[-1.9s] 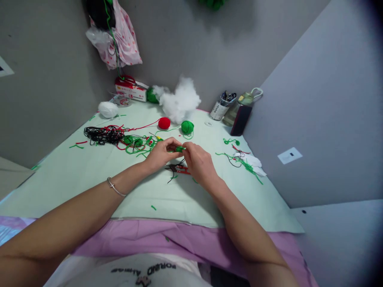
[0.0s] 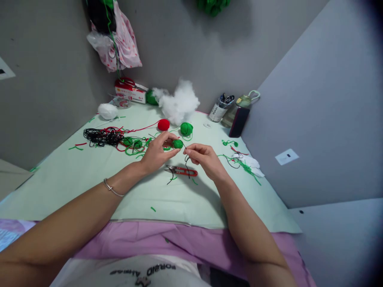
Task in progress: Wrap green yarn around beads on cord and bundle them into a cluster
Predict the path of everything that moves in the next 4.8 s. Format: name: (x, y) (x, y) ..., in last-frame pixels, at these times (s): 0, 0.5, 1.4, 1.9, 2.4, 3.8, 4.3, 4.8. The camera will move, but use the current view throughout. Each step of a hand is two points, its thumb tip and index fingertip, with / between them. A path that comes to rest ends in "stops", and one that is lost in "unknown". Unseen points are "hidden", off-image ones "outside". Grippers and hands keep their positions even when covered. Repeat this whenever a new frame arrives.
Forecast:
small green crocheted ball: (178, 144) (176, 139) (177, 143) (173, 141) (175, 138) (178, 143) (180, 150) (181, 154)
black yarn strand: (187, 159) (184, 153) (185, 153) (176, 155) (181, 157) (179, 161) (183, 162) (184, 163)
left hand: (180, 150)/(178, 142) (179, 143)/(175, 136) (180, 148)/(177, 140) (174, 147)/(176, 139) (178, 143)/(177, 134) (182, 148)/(179, 139) (183, 156)/(184, 149) (186, 160)/(187, 156)
right hand: (185, 150)/(185, 154) (187, 151)/(185, 152) (189, 146)/(185, 140) (177, 160)/(175, 161) (186, 150)/(186, 153) (182, 149)/(184, 153) (184, 150)/(184, 151) (189, 144)/(190, 151)

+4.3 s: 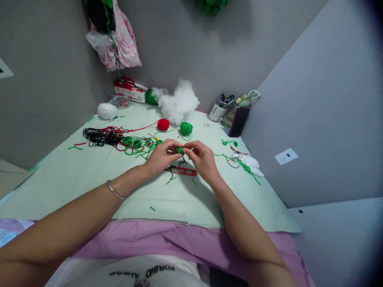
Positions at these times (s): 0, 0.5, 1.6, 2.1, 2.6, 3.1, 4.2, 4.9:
small green crocheted ball: (180, 150) (180, 153) (180, 154) (180, 148) (178, 143) (178, 144) (175, 142) (180, 149)
black yarn strand: (182, 162) (183, 162) (198, 149) (196, 150) (179, 161) (180, 162) (184, 146) (188, 158)
left hand: (182, 155)/(183, 148) (185, 159)/(186, 155) (180, 160)/(184, 154) (183, 153)/(182, 145) (181, 147)/(179, 140) (181, 149)/(177, 141) (178, 146)/(176, 139) (183, 155)/(183, 148)
right hand: (183, 149)/(184, 150) (188, 143)/(190, 151) (220, 131)/(215, 133) (207, 139)/(205, 143) (183, 151)/(181, 154) (181, 152)/(181, 157) (190, 143)/(189, 147) (194, 141)/(192, 147)

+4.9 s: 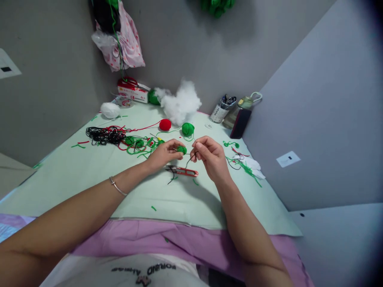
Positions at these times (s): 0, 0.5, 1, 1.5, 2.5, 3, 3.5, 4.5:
small green crocheted ball: (182, 150) (174, 137) (177, 141) (179, 144) (180, 149) (179, 153) (181, 148) (182, 150)
black yarn strand: (190, 159) (187, 147) (183, 156) (183, 159) (178, 163) (189, 155) (191, 152) (189, 162)
left hand: (185, 155)/(185, 149) (173, 137)/(175, 134) (178, 142)/(179, 137) (181, 146)/(182, 141) (185, 154)/(185, 149) (181, 157)/(184, 152) (183, 154)/(183, 146) (184, 156)/(184, 148)
right hand: (196, 142)/(194, 147) (199, 154)/(192, 153) (188, 150)/(184, 151) (185, 152)/(183, 155) (185, 153)/(184, 154) (202, 139)/(202, 145) (198, 144)/(196, 147) (189, 153)/(188, 155)

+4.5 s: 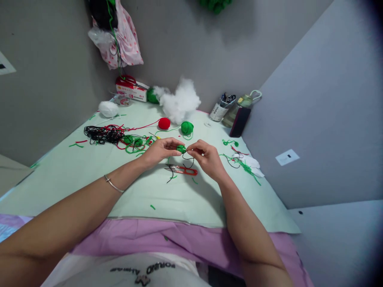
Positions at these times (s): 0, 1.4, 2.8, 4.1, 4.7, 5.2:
black yarn strand: (189, 160) (188, 162) (192, 149) (184, 157) (182, 157) (180, 161)
right hand: (189, 151)/(187, 153) (187, 153)/(189, 155) (202, 139)/(201, 142) (184, 151)/(186, 153) (184, 152)/(187, 151) (184, 152)/(181, 154)

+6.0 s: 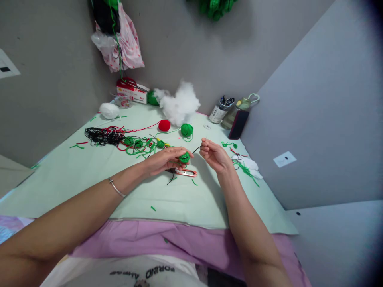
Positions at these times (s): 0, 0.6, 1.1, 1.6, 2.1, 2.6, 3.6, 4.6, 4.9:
small green crocheted ball: (184, 158) (185, 159) (181, 153) (178, 148) (175, 147) (178, 150) (176, 153) (126, 112) (127, 129)
black yarn strand: (196, 149) (198, 153) (199, 147) (192, 144) (191, 144) (188, 146) (192, 145) (187, 140) (187, 144)
red thread snips: (183, 172) (183, 172) (183, 172) (183, 172) (189, 164) (190, 151) (203, 167) stops
left hand: (187, 151)/(192, 158) (188, 152)/(192, 159) (183, 152)/(187, 150) (181, 146)/(185, 145) (180, 152)/(183, 142) (181, 156)/(186, 142) (180, 158)/(185, 142) (127, 107)/(127, 106) (136, 120)/(133, 118)
right hand: (203, 141)/(206, 140) (206, 139)/(208, 140) (211, 139)/(214, 139) (197, 150)/(197, 150) (194, 163)/(190, 168) (189, 152)/(191, 159) (203, 146)/(199, 147) (199, 143)/(195, 142) (196, 142)/(192, 142)

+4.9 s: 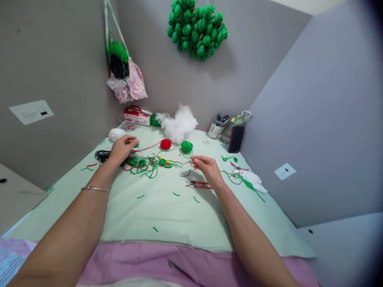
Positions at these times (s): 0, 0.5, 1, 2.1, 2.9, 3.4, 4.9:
black yarn strand: (186, 162) (183, 164) (191, 161) (236, 166) (232, 176) stops
curled green yarn strand: (230, 159) (230, 159) (230, 159) (230, 159) (226, 159) (184, 172) (180, 172)
left hand: (140, 142)/(138, 140) (183, 169)/(184, 161) (182, 168)/(180, 173) (184, 179)/(182, 182) (185, 188)/(184, 191) (169, 161)/(170, 161) (180, 162)/(180, 172)
right hand: (194, 160)/(191, 159) (187, 162)/(184, 162) (205, 151)/(205, 153) (241, 157)/(242, 157) (228, 155)/(230, 157) (196, 158)/(196, 162) (188, 161)/(187, 169)

